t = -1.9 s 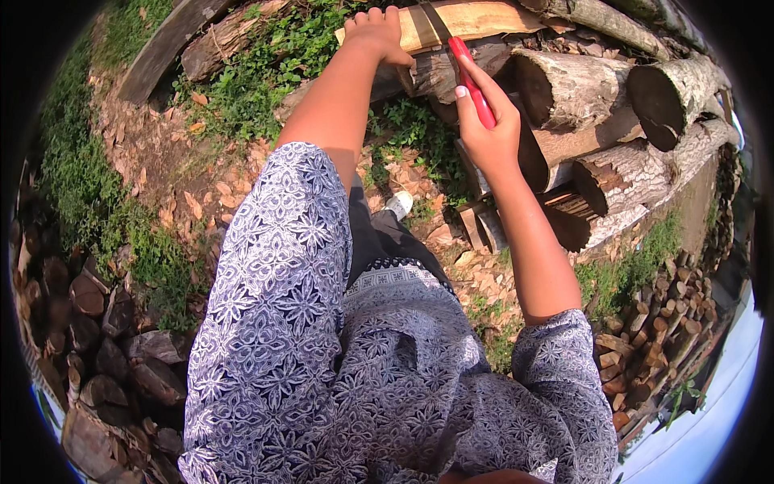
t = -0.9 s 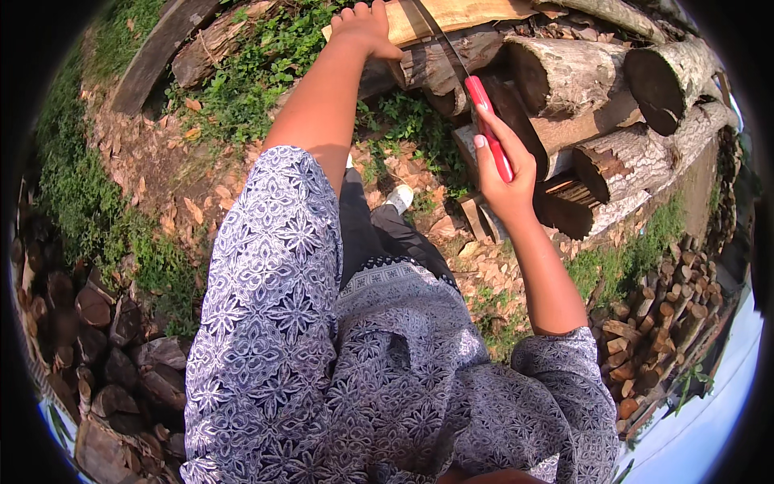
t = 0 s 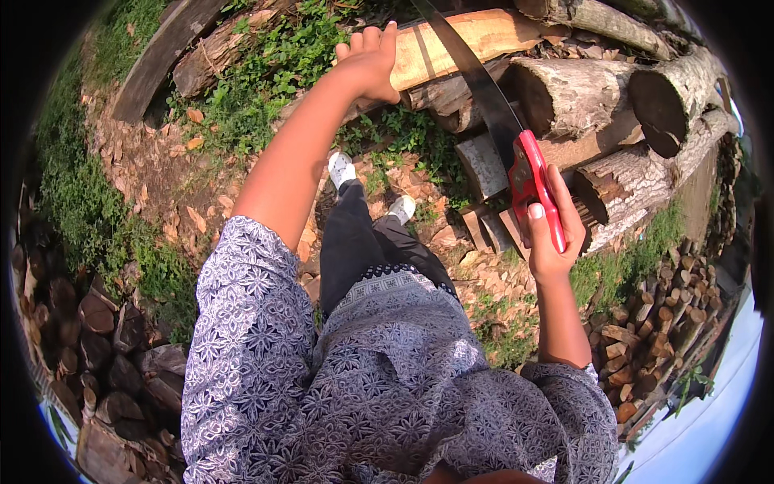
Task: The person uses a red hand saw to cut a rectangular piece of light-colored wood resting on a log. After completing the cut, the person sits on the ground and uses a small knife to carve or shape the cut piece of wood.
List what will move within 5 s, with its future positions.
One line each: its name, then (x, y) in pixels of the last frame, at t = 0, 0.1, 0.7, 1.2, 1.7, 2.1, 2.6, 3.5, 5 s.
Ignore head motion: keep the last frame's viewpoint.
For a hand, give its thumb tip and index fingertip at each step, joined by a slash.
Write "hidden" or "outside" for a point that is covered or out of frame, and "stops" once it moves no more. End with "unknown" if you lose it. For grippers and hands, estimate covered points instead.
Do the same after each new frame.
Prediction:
red-handled hand saw: (512, 139) (521, 146) (541, 178) (528, 154) (520, 133) (517, 142) (529, 171) (494, 141) (508, 162)
light-colored wooden plank: (445, 46) (447, 47) (451, 47) (447, 45) (442, 41) (433, 44) (425, 50) (433, 37) (429, 35)
left hand: (391, 97)/(389, 26) (391, 95)/(393, 28) (388, 85)/(402, 37) (388, 87)/(394, 26) (416, 82)/(387, 19) (417, 80)/(386, 28) (423, 80)/(394, 33) (417, 77)/(381, 24) (414, 73)/(376, 24)
right hand: (533, 205)/(547, 168) (544, 218)/(557, 182) (565, 257)/(571, 223) (555, 229)/(562, 194) (537, 195)/(538, 158) (523, 196)/(524, 158) (531, 224)/(545, 182) (499, 200)/(511, 162) (514, 215)/(523, 180)

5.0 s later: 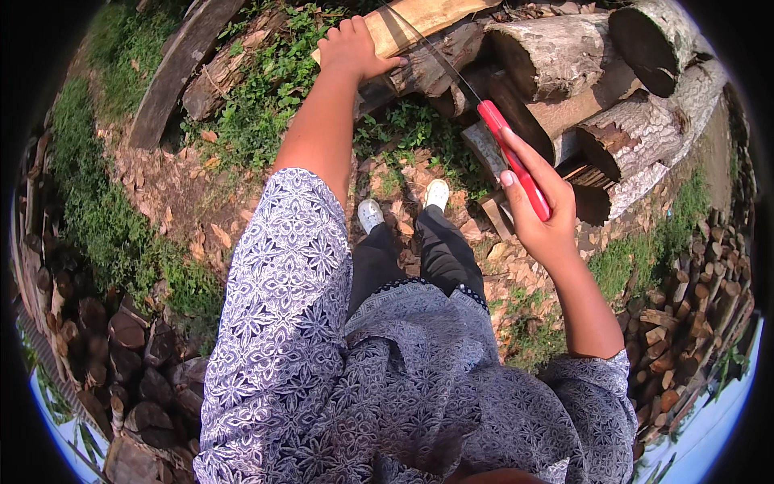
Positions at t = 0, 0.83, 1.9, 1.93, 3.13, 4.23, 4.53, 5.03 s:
red-handled hand saw: (486, 111) (476, 66) (416, 15) (412, 12) (427, 9) (450, 31) (433, 69) (439, 54)
right hand: (506, 167)/(505, 127) (513, 123)/(509, 82) (435, 47)/(430, 18) (433, 44)/(429, 16) (446, 31)/(441, 8) (470, 66)/(466, 36) (447, 114)/(445, 83) (461, 95)/(458, 62)

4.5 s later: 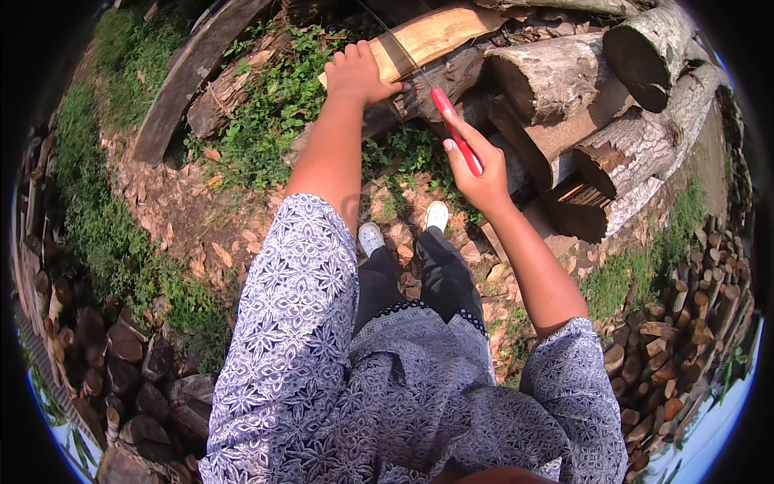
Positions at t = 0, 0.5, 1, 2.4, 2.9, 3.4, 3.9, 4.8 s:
red-handled hand saw: (437, 97) (444, 83) (440, 79) (443, 74) (464, 110) (463, 118) (469, 134) (460, 106)
light-colored wooden plank: (417, 42) (420, 45) (415, 44) (414, 45) (410, 47) (403, 51) stops
left hand: (402, 88)/(361, 47) (410, 89)/(366, 47) (405, 88)/(363, 48) (402, 86)/(359, 44) (405, 85)/(370, 46) (406, 90)/(382, 51) (399, 85)/(354, 42) (400, 86)/(355, 43)
right hand: (450, 140)/(448, 110) (464, 123)/(461, 90) (459, 125)/(455, 96) (457, 113)/(454, 83) (476, 154)/(476, 128) (469, 157)/(481, 128) (476, 176)/(487, 149) (470, 146)/(479, 117)

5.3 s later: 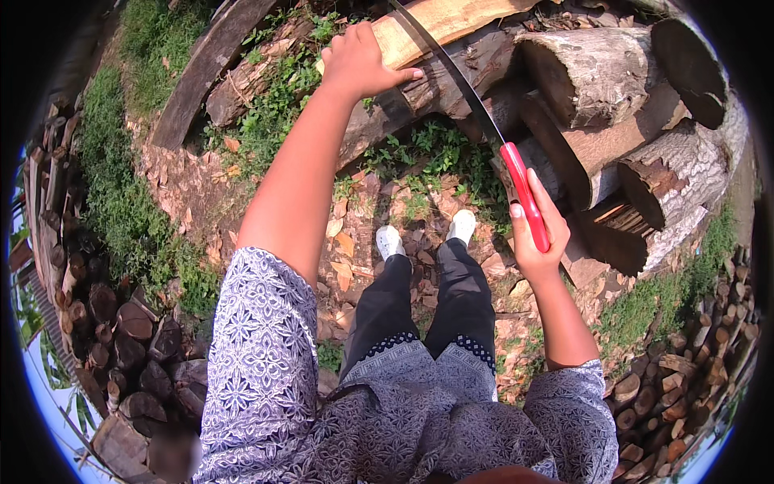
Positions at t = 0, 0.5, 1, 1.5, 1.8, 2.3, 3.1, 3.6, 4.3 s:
red-handled hand saw: (501, 143) (483, 88) (473, 77) (472, 75) (447, 42) (452, 45) (460, 48) (500, 121) (463, 66)
light-colored wooden plank: (423, 27) (435, 22) (433, 25) (433, 25) (434, 26) (438, 25) (438, 25) (441, 25) (427, 25)
left hand: (418, 75)/(367, 26) (426, 73)/(375, 24) (427, 78)/(376, 26) (429, 74)/(377, 24) (431, 73)/(380, 24) (431, 75)/(381, 25) (429, 74)/(378, 26) (427, 71)/(378, 25) (426, 66)/(387, 40)
right hand: (514, 201)/(530, 166) (499, 148)/(512, 113) (490, 133)/(500, 95) (496, 131)/(505, 91) (470, 92)/(479, 56) (480, 101)/(487, 63) (478, 101)/(488, 62) (512, 190)/(529, 149) (486, 129)/(496, 87)

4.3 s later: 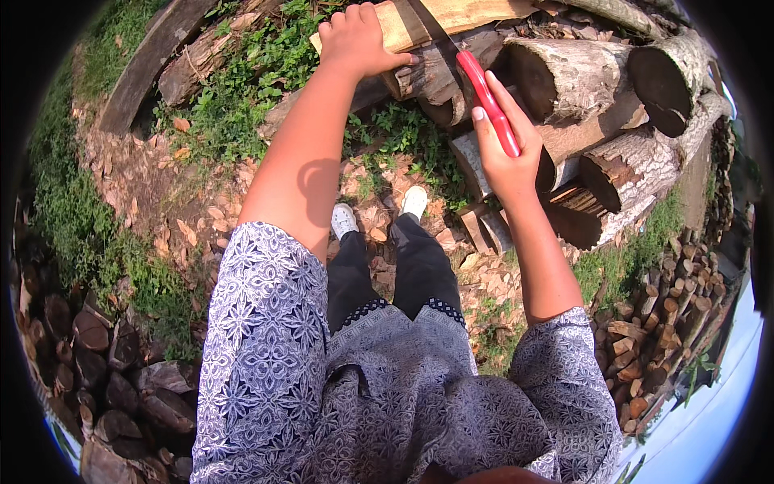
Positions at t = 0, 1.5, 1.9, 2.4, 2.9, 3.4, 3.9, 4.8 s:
red-handled hand saw: (464, 63) (503, 130) (455, 57) (493, 134) (489, 140) (462, 79) (461, 79) hidden
light-colored wooden plank: (423, 17) (424, 19) (417, 22) (414, 21) (415, 18) (415, 17) (435, 18) (287, 181)
left hand: (417, 55)/(378, 26) (411, 57)/(371, 22) (406, 56)/(374, 27) (410, 54)/(369, 19) (404, 53)/(366, 21) (404, 58)/(376, 25) (404, 65)/(366, 8) (263, 299)/(330, 248)
right hand: (479, 121)/(492, 86) (510, 190)/(525, 147) (461, 102)/(472, 66) (492, 180)/(509, 143) (493, 194)/(508, 158) (469, 139)/(483, 101) (462, 145)/(484, 105) (654, 58)/(664, 41)

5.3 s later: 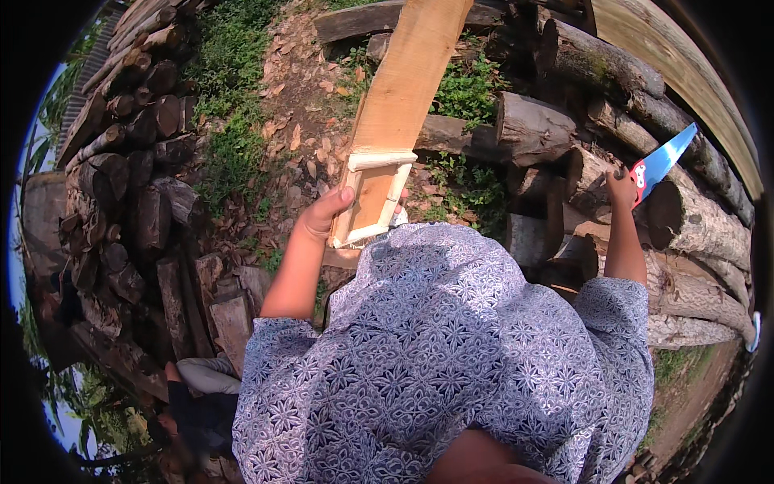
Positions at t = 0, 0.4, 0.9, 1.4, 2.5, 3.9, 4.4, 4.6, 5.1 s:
red-handled hand saw: (657, 165) (623, 169) stops
light-colored wooden plank: (397, 109) (434, 134) (427, 140) (402, 120) (403, 173) (447, 175) (445, 173) (468, 195) (492, 174)
short wood piece with pale frame: hidden hidden hidden hidden hidden hidden hidden (404, 172) (373, 121)
left hand: (352, 189)/(394, 165) (370, 171)/(365, 103) (365, 140)/(330, 58) (331, 108)/(311, 75) (374, 156)/(358, 137) (411, 165)/(406, 152) (406, 166)/(400, 154) (404, 173)/(397, 164) (344, 116)/(372, 112)
right hand: (608, 167)/(627, 165) (691, 187)/(690, 173) (548, 222)/(548, 215) (525, 195)/(531, 179) (448, 199)/(471, 204) (469, 198)/(492, 210) (464, 192)/(486, 205) (462, 202)/(478, 217) (496, 177)/(502, 189)

